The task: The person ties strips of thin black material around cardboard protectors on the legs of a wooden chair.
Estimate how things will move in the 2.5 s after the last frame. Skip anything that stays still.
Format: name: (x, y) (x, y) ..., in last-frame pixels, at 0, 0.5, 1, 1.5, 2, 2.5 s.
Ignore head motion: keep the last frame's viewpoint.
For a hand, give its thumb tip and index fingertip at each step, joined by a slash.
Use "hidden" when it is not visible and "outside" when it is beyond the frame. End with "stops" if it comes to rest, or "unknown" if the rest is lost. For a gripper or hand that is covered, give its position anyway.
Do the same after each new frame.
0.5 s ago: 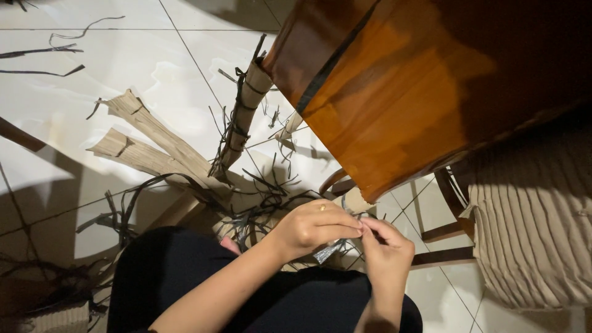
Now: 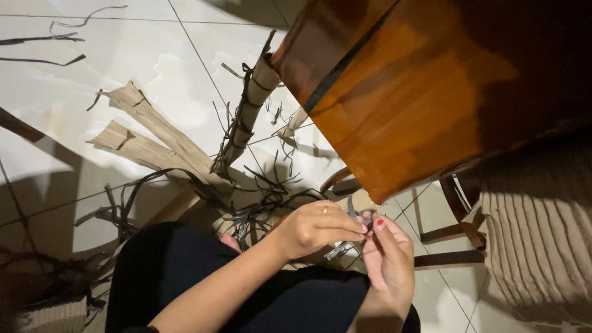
left hand: (353, 238)/(361, 237) (350, 226)/(351, 223) (354, 222)/(349, 220) (341, 202)/(338, 205) (334, 193)/(335, 197) (332, 188)/(334, 192)
right hand: (376, 223)/(367, 212) (366, 225)/(381, 218) (368, 219)/(374, 216) (388, 232)/(394, 235) (371, 239)/(377, 231) (394, 233)/(384, 246)

